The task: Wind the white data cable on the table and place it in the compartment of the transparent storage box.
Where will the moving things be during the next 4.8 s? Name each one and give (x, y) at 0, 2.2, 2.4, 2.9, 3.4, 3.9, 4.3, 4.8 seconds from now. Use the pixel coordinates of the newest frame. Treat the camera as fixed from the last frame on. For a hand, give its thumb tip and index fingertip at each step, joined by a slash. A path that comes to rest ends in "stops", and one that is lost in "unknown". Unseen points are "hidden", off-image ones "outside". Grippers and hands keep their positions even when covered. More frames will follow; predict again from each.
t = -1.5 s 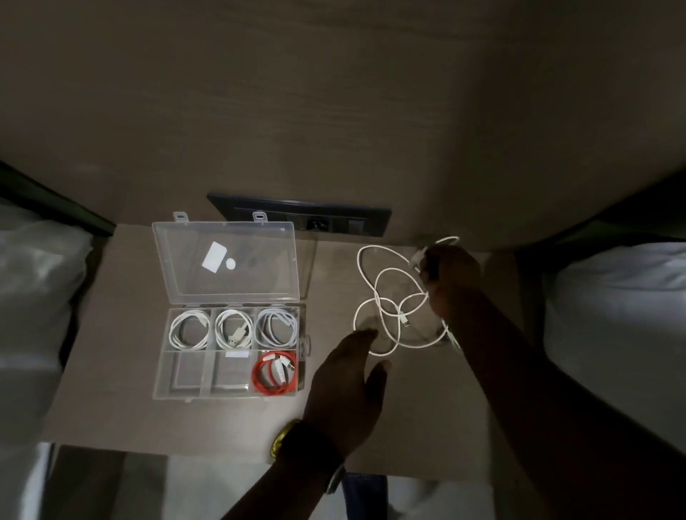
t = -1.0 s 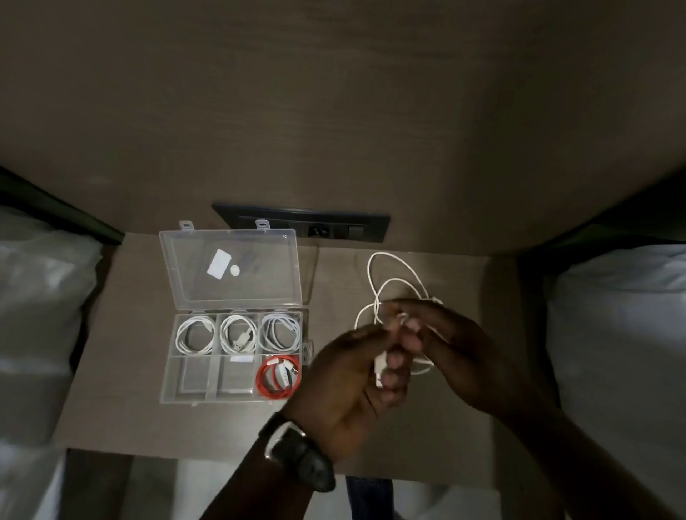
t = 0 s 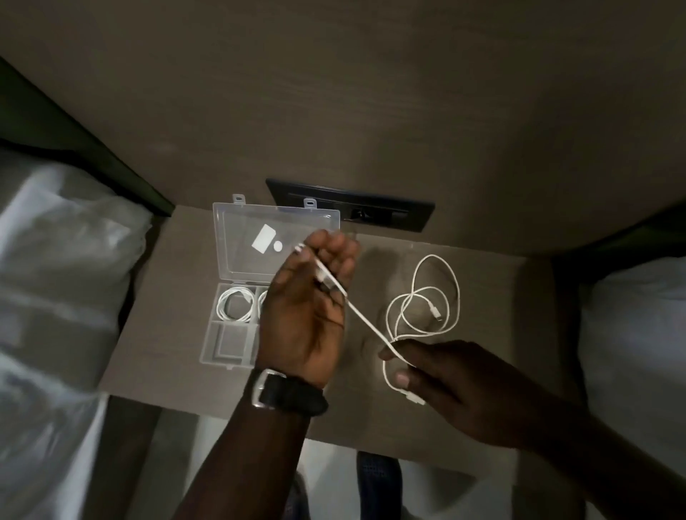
white data cable: (352, 307) (396, 409) (348, 399) (279, 423) (242, 358) (237, 352) (241, 356) (249, 358)
left hand: (318, 255)/(337, 242) (367, 359)/(390, 445) (318, 344)/(337, 396) (286, 373)/(317, 402) (253, 352)/(259, 346) (248, 348)/(251, 342) (253, 354)/(256, 336) (260, 351)/(259, 346)
right hand: (395, 375)/(387, 363) (419, 331)/(429, 344) (353, 421)/(343, 421) (325, 427)/(321, 420) (280, 343)/(277, 332) (278, 335)/(274, 330) (280, 348)/(277, 330) (272, 359)/(278, 350)

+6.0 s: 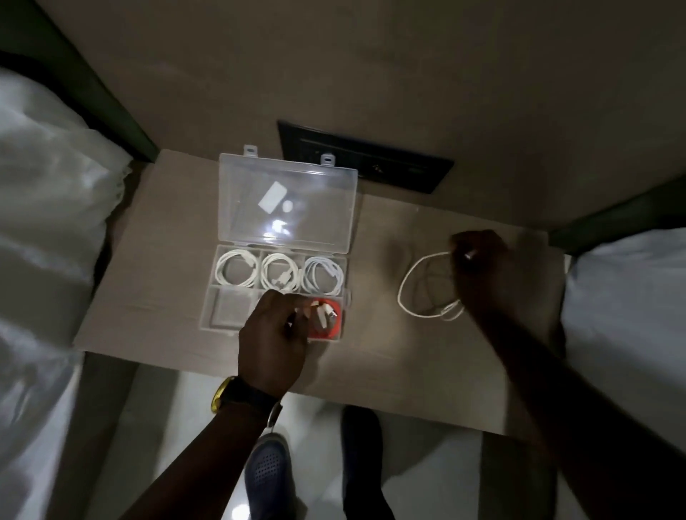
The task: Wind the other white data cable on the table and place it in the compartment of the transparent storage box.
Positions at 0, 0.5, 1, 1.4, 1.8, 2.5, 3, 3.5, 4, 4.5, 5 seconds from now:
white data cable: (437, 285) (437, 287) (429, 275) (467, 293) (414, 319) (475, 311) (436, 314) (384, 272) (386, 264) (415, 307) (324, 301)
left hand: (300, 315)/(309, 304) (398, 284)/(407, 265) (394, 192)/(413, 184) (445, 289)/(443, 320) (391, 225)/(412, 226) (467, 301)/(460, 362) (425, 245)/(425, 276) (386, 196)/(413, 204) (384, 204)/(414, 216) (437, 278)/(461, 325) (338, 294)/(358, 314)
right hand: (464, 250)/(454, 248) (486, 246)/(483, 249) (453, 302)/(454, 318) (526, 269)/(508, 265) (428, 339)/(434, 352) (532, 255)/(518, 275) (465, 301)/(467, 261) (421, 323)/(408, 336) (427, 273)/(419, 280) (449, 259)/(444, 255) (343, 338)/(341, 338)

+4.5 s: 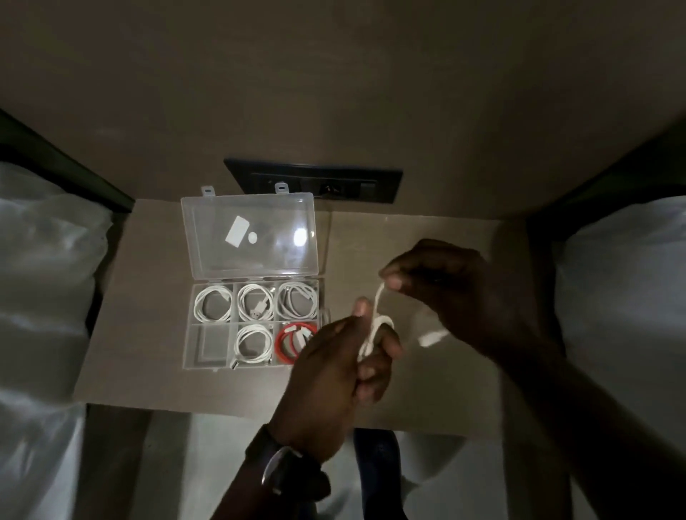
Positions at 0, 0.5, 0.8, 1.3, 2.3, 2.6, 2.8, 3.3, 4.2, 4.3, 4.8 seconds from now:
white data cable: (377, 324) (275, 333) (243, 371) (227, 387) (202, 342) (210, 344) (210, 343) (210, 343) (218, 344) (216, 345) (222, 341)
left hand: (367, 302)/(398, 346) (278, 329)/(304, 345) (220, 340)/(257, 344) (203, 372)/(242, 365) (185, 360)/(186, 339) (186, 355)/(185, 332) (190, 352)/(184, 320) (196, 362)/(195, 338) (201, 352)/(199, 331) (203, 345)/(200, 330) (171, 325)/(177, 310)
right hand: (387, 278)/(384, 273) (293, 371)/(286, 372) (234, 390)/(217, 376) (211, 413)/(213, 409) (204, 339)/(207, 335) (216, 345)/(221, 350) (216, 342)/(217, 342) (211, 358)/(225, 345) (227, 354)/(217, 339) (215, 346)/(211, 336) (277, 264)/(283, 253)

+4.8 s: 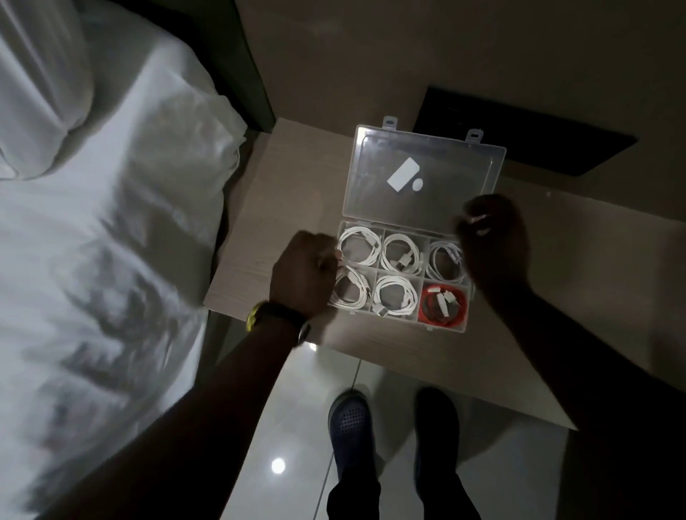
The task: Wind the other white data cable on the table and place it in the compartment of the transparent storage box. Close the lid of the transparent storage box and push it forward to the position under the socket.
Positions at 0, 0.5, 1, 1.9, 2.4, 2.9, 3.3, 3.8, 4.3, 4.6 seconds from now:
transparent storage box with hinged lid: (405, 252) (402, 274) (402, 274) (403, 267) (402, 265) (402, 264) (404, 259) (411, 244) (421, 237) (458, 223)
left hand: (329, 257)/(333, 242) (316, 258)/(340, 251) (367, 318)/(350, 270) (391, 311)/(350, 271) (366, 311)/(349, 277) (360, 309)/(349, 275) (373, 303)/(365, 260) (370, 282)/(370, 240) (375, 273)/(380, 236) (404, 256)/(414, 223)
right hand: (458, 217)/(464, 206) (506, 249)/(478, 256) (430, 330)/(435, 298) (442, 321)/(441, 306) (445, 316)/(440, 291) (442, 304)/(439, 286) (445, 301)/(441, 282) (448, 287)/(444, 268) (452, 286)/(451, 268) (492, 272)/(491, 254)

